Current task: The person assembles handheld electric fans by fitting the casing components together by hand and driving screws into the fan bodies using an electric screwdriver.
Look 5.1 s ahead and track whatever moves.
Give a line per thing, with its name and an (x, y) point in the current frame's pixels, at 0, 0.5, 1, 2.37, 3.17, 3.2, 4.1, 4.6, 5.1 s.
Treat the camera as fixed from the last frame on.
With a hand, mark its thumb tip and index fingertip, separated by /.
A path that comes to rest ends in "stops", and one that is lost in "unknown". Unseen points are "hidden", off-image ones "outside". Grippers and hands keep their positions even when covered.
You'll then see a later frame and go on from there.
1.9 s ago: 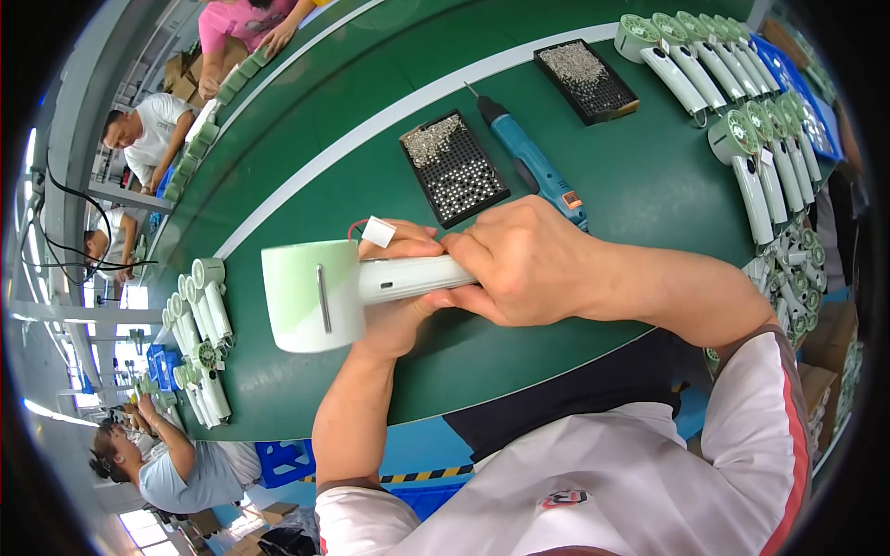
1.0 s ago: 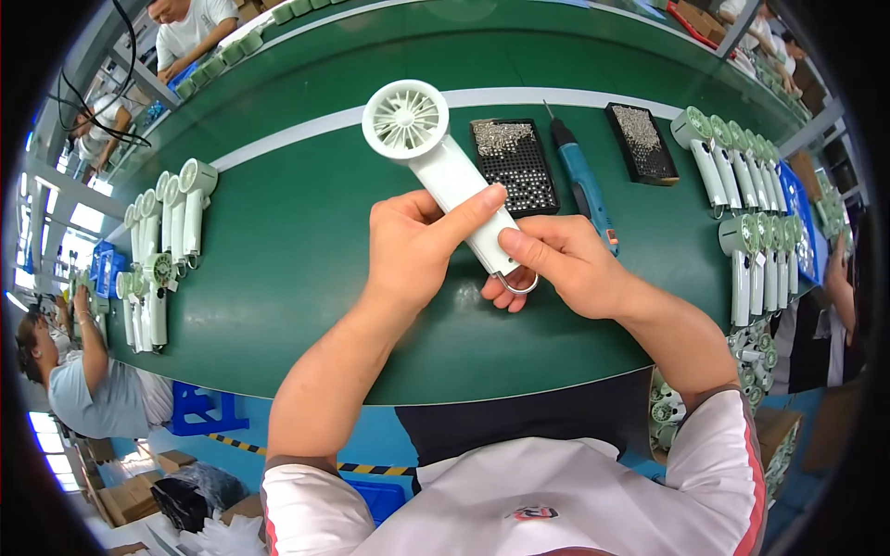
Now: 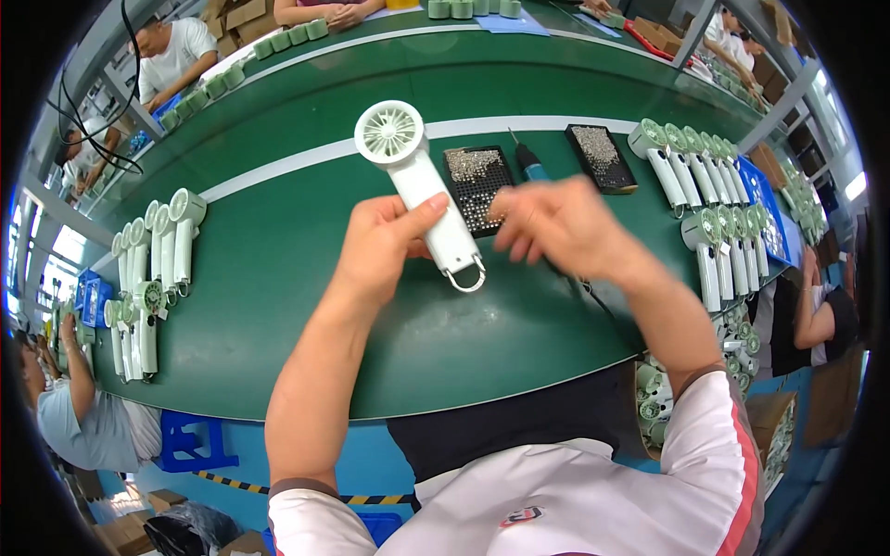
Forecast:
white and pale green handheld fan: (420, 188) (426, 183) (425, 202) stops
teal corded electric screwdriver: (537, 177) (554, 216) (639, 77) (515, 106) (495, 99) (497, 96) (510, 95) (522, 93) (562, 96)
left hand: (442, 195)/(446, 212) (439, 187)/(439, 195) (445, 203)/(450, 224) (451, 213)/(446, 238) stops
right hand: (507, 200)/(503, 215) (554, 203)/(532, 185) (606, 66)/(605, 33) (479, 82)/(471, 89) (451, 80)/(452, 94) (456, 77)/(456, 93) (462, 98)/(461, 102) (475, 96)/(469, 100) (528, 66)/(495, 77)

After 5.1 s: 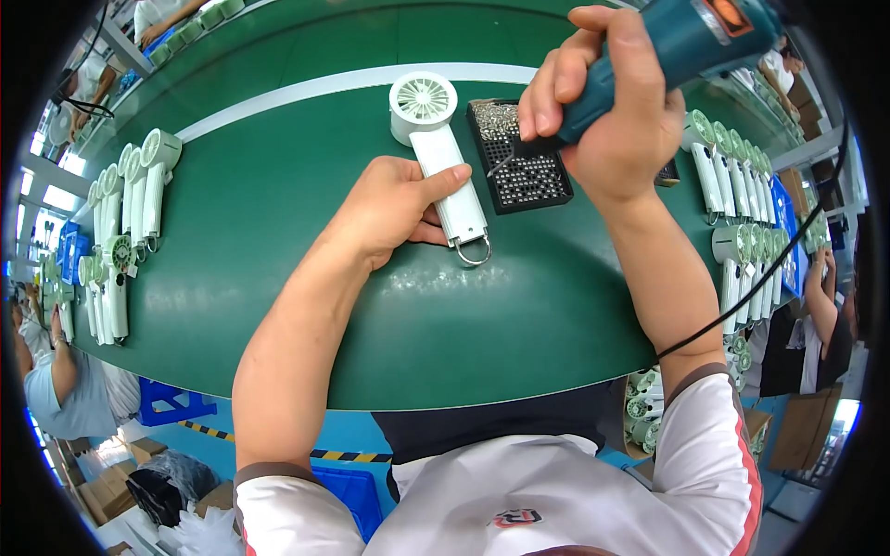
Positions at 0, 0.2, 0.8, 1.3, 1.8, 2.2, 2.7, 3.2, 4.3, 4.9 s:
white and pale green handheld fan: (439, 161) (441, 159) (441, 161) (448, 160) (456, 157) (452, 143) (424, 100) (410, 96) (390, 245) (440, 293)
teal corded electric screwdriver: (651, 63) (668, 94) (626, 104) (628, 149) (594, 111) (744, 212) (614, 189) (602, 180) (617, 237) (617, 237)
left hand: (469, 168)/(461, 197) (468, 168)/(464, 195) (465, 167)/(466, 196) (475, 172)/(471, 197) (478, 170)/(477, 190) (480, 161)/(470, 178) (449, 130)/(425, 130) (430, 121)/(398, 110) (390, 288)/(355, 266) (465, 333)/(420, 293)
right hand: (619, 13)/(568, 15) (632, 63)/(553, 39) (534, 117)/(487, 92) (506, 180)/(500, 165) (496, 147)/(488, 138) (682, 212)/(662, 99) (622, 199)/(599, 165) (614, 174)/(584, 143) (481, 210)/(427, 150) (500, 252)/(448, 187)

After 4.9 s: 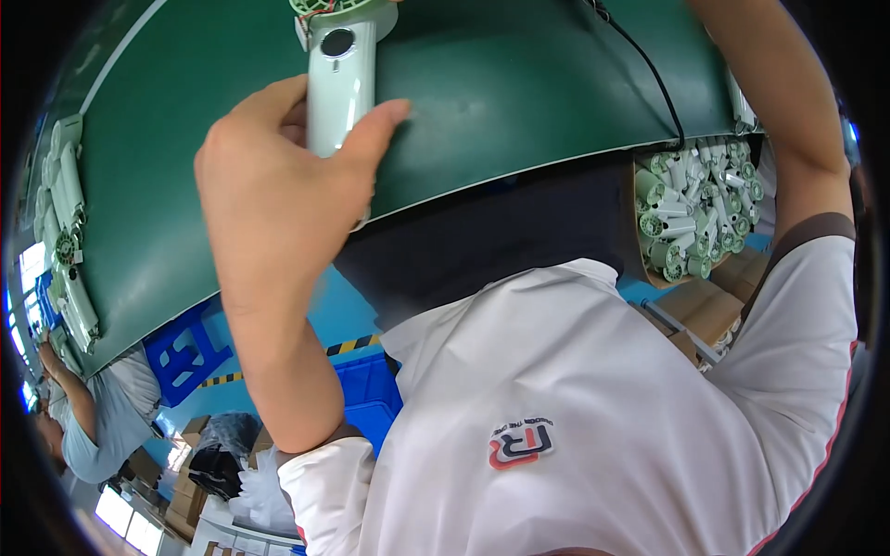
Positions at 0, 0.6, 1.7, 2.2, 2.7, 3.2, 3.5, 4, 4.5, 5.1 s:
white and pale green handheld fan: (341, 76) (246, 76) (326, 105) (415, 93) (405, 84) (412, 82) (412, 82) (426, 92) (436, 86) (440, 86)
left hand: (387, 113)/(321, 90) (250, 61)/(240, 2) (307, 27)/outside (350, 61)/outside (352, 55)/outside (338, 49)/outside (368, 64)/outside (360, 83)/outside (368, 91)/outside (373, 81)/outside
right hand: outside (408, 48)/(396, 4) outside outside (395, 49)/(315, 21) outside outside/(288, 12) (439, 6)/outside outside unknown

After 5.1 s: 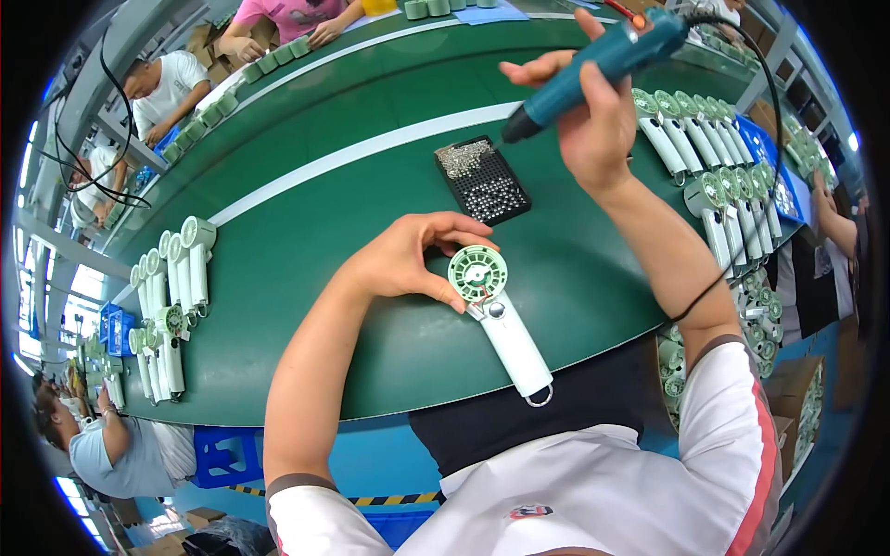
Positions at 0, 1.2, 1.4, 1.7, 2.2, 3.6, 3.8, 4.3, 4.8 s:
teal corded electric screwdriver: (595, 72) (483, 104) (481, 104) (463, 105) (489, 100) (473, 184) (473, 192) (506, 141) (503, 85)
left hand: (460, 314)/(485, 232) (469, 319)/(492, 236) (469, 319)/(491, 236) (468, 318)/(491, 233) (462, 315)/(484, 231) (465, 306)/(478, 247) (471, 292)/(479, 235) (459, 312)/(476, 247) (463, 312)/(482, 229)
right hand: (566, 78)/(553, 29) (444, 77)/(437, 96) (440, 82)/(439, 106) (418, 106)/(426, 126) (445, 85)/(441, 97) (407, 256)/(398, 253) (404, 291)/(393, 269) (439, 249)/(417, 231) (465, 70)/(460, 89)

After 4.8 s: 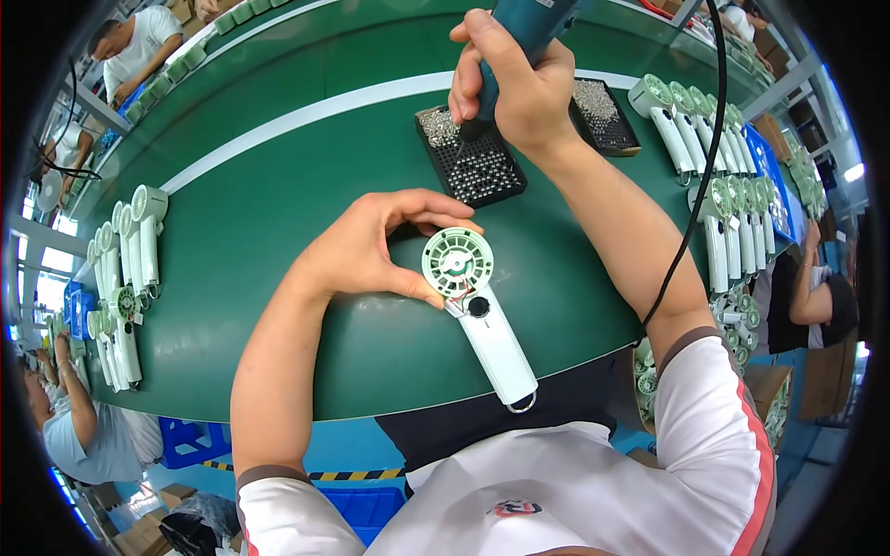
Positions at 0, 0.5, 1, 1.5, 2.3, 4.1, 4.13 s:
teal corded electric screwdriver: (517, 42) (510, 46) (476, 49) (515, 34) (566, 81) (527, 44) (526, 45)
right hand: (471, 17)/(460, 40) (462, 25)/(452, 47) (424, 54)/(426, 74) (465, 30)/(455, 51) (436, 82)/(422, 101) (481, 22)/(470, 40) (480, 23)/(469, 42)

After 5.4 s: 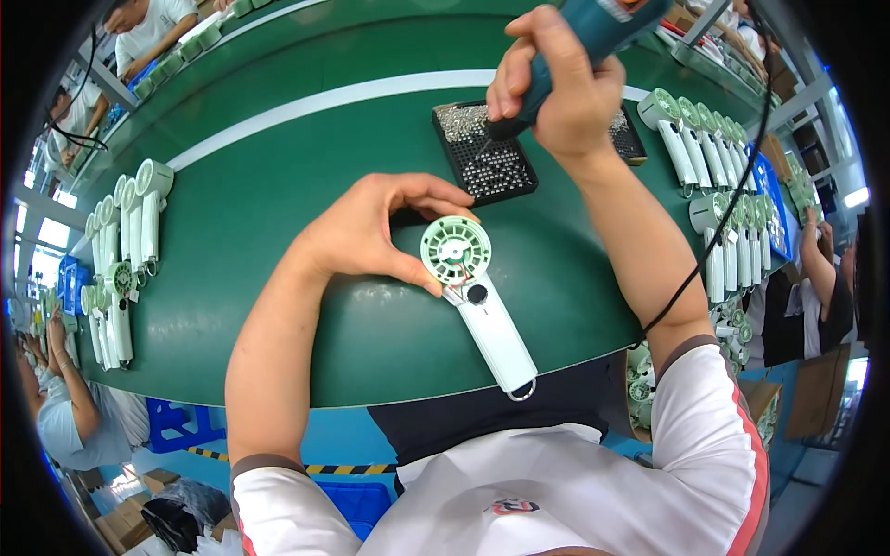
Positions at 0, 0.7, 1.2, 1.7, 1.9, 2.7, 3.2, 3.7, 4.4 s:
white and pale green handheld fan: (481, 306) (479, 298) (476, 298) (470, 298) (471, 293) (473, 275) (475, 275) (488, 272) (462, 278)
teal corded electric screwdriver: (577, 49) (601, 105) (513, 107) (487, 100) (500, 114) (597, 208) (555, 185) stops
black screw tray densely filled with screws: (626, 136) (626, 136) (626, 136) (626, 136) (626, 136) (626, 136) (626, 136) (582, 108) (568, 119)
left hand: (434, 294)/(464, 199) (436, 285)/(465, 196) (428, 283)/(453, 214) (425, 280)/(446, 219) (424, 276)/(451, 224) (432, 268)/(461, 186) (431, 268)/(458, 185) (447, 265)/(472, 182) (424, 264)/(449, 179)
right hand: (545, 10)/(512, 27) (506, 104)/(479, 116) (432, 186)/(432, 185) (417, 189)/(431, 183) (425, 180)/(433, 178) (596, 213)/(570, 171) (583, 144)/(573, 115) (576, 135)/(603, 92) (460, 323)/(487, 252)

